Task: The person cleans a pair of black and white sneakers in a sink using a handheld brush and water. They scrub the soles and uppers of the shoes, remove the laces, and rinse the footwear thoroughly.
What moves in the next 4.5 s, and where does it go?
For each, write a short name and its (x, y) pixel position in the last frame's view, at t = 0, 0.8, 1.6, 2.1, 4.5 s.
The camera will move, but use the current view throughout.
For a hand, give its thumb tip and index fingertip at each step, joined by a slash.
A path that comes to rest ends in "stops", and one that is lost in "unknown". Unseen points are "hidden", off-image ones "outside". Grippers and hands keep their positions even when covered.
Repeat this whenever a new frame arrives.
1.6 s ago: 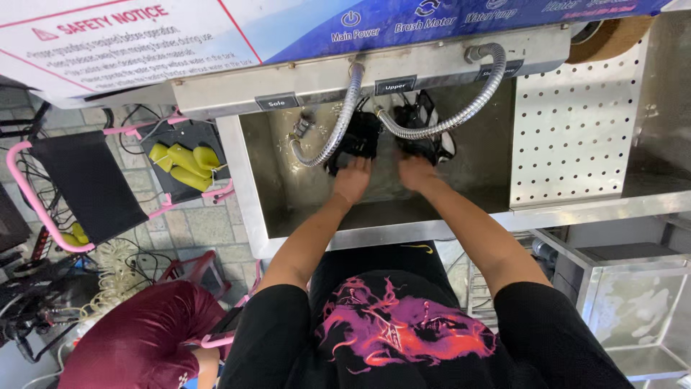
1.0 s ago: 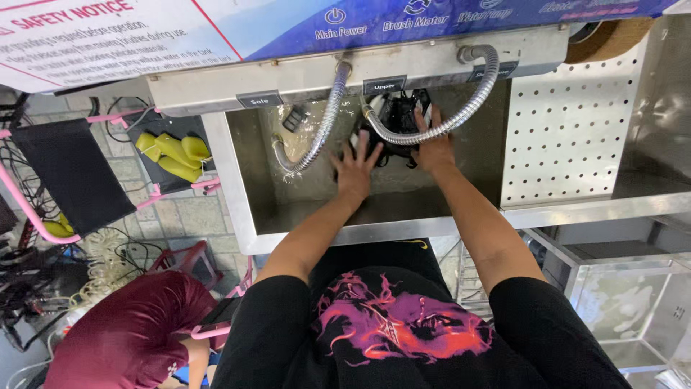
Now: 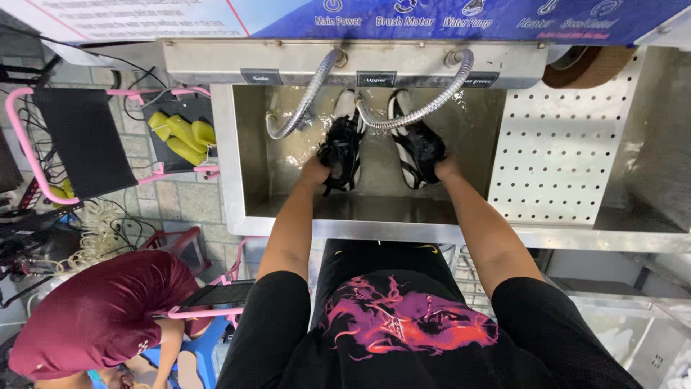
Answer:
black and white sneaker: (343, 146) (369, 130) (373, 135) stops
black and white sneaker: (417, 143) (418, 125) stops
left hand: (336, 165)/(330, 156) (373, 171)/(375, 161) (364, 169)/(360, 169) (339, 186)/(338, 178) (332, 191)/(331, 186)
right hand: (427, 147)/(431, 138) (415, 161)/(416, 159) (448, 152)/(441, 155) (457, 171)/(460, 168) outside/(676, 175)

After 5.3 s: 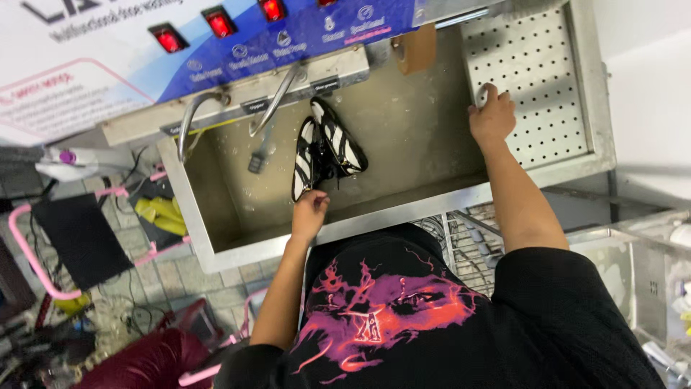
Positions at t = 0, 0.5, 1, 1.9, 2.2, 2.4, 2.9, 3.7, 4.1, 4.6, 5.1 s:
black and white sneaker: (310, 160) (308, 156) (310, 156) (298, 161) (302, 160) (301, 162) (303, 165) (304, 174) (317, 171) (310, 170) (307, 174)
black and white sneaker: (340, 140) (332, 129) (345, 128) (294, 134) stops
perforated metal tray: (524, 92) (475, 99) stops
black shoelace: hidden hidden (302, 158) (302, 158) (296, 166) (298, 171) (304, 171) (292, 190) (333, 188) (305, 175) (295, 179)
left hand: (326, 200)/(325, 196) (317, 200)/(307, 177) (304, 181)/(282, 154) (283, 179)/(282, 146) (296, 176)/(287, 160) (299, 177)/(290, 170) (294, 184)/(285, 186) (250, 196)/(231, 185) (305, 195)/(299, 169) (292, 181)/(290, 170) (284, 182)/(285, 172)
right hand: (471, 107)/(487, 83) (328, 180)/(318, 145) (365, 146)/(354, 119) (319, 173)/(315, 151) (296, 173)/(296, 166) (303, 177)/(303, 172) (329, 163)/(324, 159) (305, 192)/(304, 183) (357, 180)/(360, 179) (301, 186)/(302, 175) (292, 189)/(296, 177)

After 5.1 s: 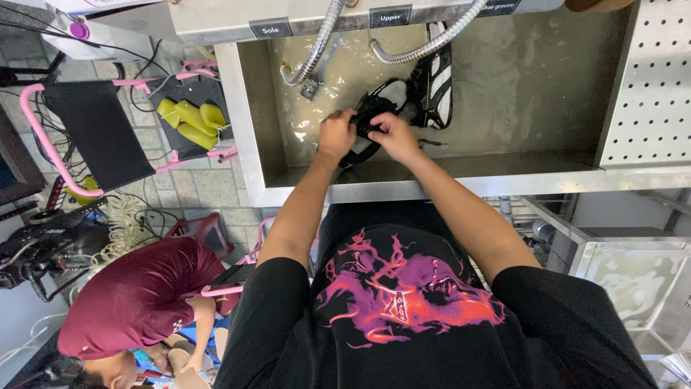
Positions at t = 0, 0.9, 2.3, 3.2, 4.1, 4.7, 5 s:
black and white sneaker: (373, 115) (368, 117) (357, 101) (349, 109) (356, 109) (350, 97) (355, 97)
black shoelace: (367, 121) (385, 137) (395, 127) (370, 116) (348, 110) (359, 87) (370, 91)
left hand: (355, 122)/(357, 110) (347, 119)/(347, 107) (349, 122)/(356, 98) (379, 123)/(378, 110) (358, 141)/(351, 152) (346, 135)/(318, 109) (365, 128)/(346, 109)
right hand: (365, 133)/(371, 120) (407, 145)/(417, 155) (425, 145)/(431, 142) (373, 120)/(381, 103) (387, 106)/(385, 86) (369, 99)/(365, 96) (377, 101)/(372, 100)

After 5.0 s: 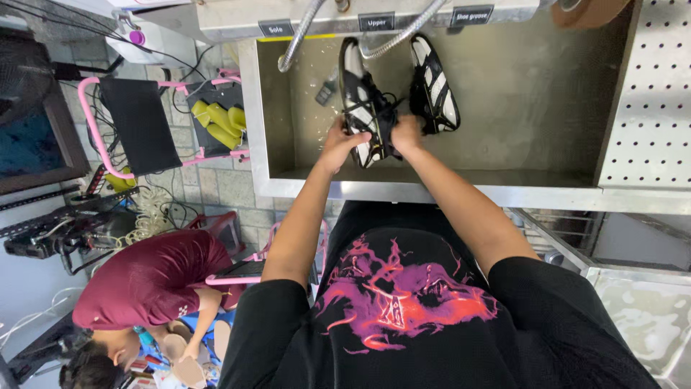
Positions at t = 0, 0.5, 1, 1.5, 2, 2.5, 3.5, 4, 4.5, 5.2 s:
black and white sneaker: (364, 106) (373, 109) (371, 109) (379, 111) (374, 108) (357, 113) (340, 109) (356, 110) (339, 126) (366, 117)
white insole: hidden hidden hidden hidden hidden (391, 145) (477, 88) (489, 88) stops
black shoelace: (380, 102) (391, 108) (386, 105) (391, 108) (385, 103) (368, 102) (357, 103) (361, 98) (354, 119) (373, 122)
left hand: (371, 135)/(355, 117) (373, 136)/(362, 117) (359, 135)/(366, 117) (368, 141)/(368, 120) (357, 135)/(365, 126) (341, 140)/(347, 129) (325, 140)/(331, 133) (330, 137)/(354, 138) (321, 157)/(332, 149) (340, 156)/(357, 145)
right hand: (385, 111)/(380, 109) (373, 121)/(367, 117) (368, 129)/(361, 124) (371, 126)/(367, 122) (374, 126)/(370, 123) (387, 138)/(386, 137) (462, 126)/(481, 101) (376, 134)/(382, 117) (415, 113)/(431, 78) (384, 137)/(384, 126)

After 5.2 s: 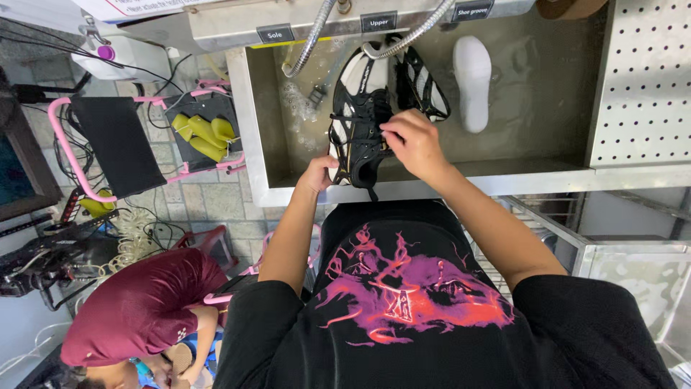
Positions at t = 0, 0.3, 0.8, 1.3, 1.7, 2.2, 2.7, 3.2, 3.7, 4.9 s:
black and white sneaker: (361, 117) (362, 116) (357, 119) (360, 117) (375, 116) (382, 111) (359, 111) (351, 114) (365, 113) (344, 113)
black shoelace: (374, 121) (375, 121) (393, 130) (391, 134) (404, 131) (404, 130) (398, 128) (404, 128) (390, 126) (380, 134)
left hand: (338, 157)/(353, 145) (340, 150)/(353, 141) (324, 154)/(335, 129) (334, 147)/(335, 120) (349, 150)/(352, 117) (357, 154)/(356, 115) (333, 147)/(338, 119) (322, 149)/(331, 124) (341, 148)/(347, 118) (336, 142)/(327, 112)
right hand: (384, 135)/(384, 123) (388, 137)/(388, 130) (437, 107)/(433, 121) (433, 119)/(431, 135) (438, 130)/(431, 133) (412, 142)/(416, 138) (425, 136)/(424, 127) (447, 119)/(443, 114) (406, 128)/(413, 132) (490, 103)/(481, 80)

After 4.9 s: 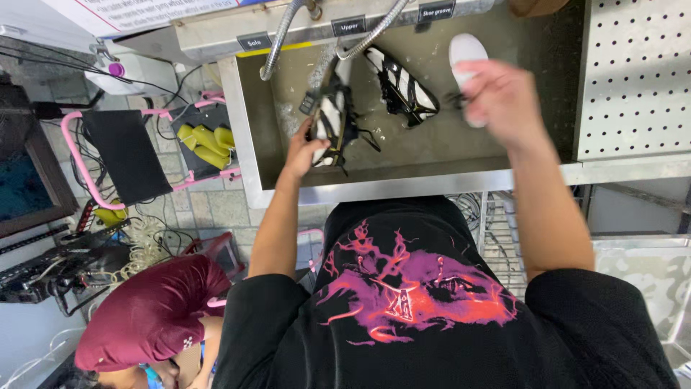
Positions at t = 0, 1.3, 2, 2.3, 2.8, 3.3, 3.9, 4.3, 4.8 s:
black and white sneaker: (334, 117) (349, 123) (342, 124) (329, 125) (318, 122) (350, 125) (360, 116) (348, 111) (336, 117)
black shoelace: (364, 134) (374, 134) (394, 124) (400, 118) (393, 121) (372, 130) (397, 124) (402, 119) (409, 126)
left hand: (327, 145)/(318, 117) (317, 174)/(327, 143) (313, 157)/(321, 135) (299, 152)/(312, 136) (291, 152)/(309, 150) (326, 171)/(337, 142) (338, 161)/(337, 123) (335, 151)/(324, 120) (326, 150)/(314, 124)
right hand: (468, 100)/(458, 78) (389, 144)/(387, 140) (442, 88)/(441, 93) (485, 72)/(467, 82) (430, 123)/(434, 112) (368, 142)/(366, 136) (419, 111)/(415, 112) (453, 113)/(445, 123) (484, 131)/(481, 134)

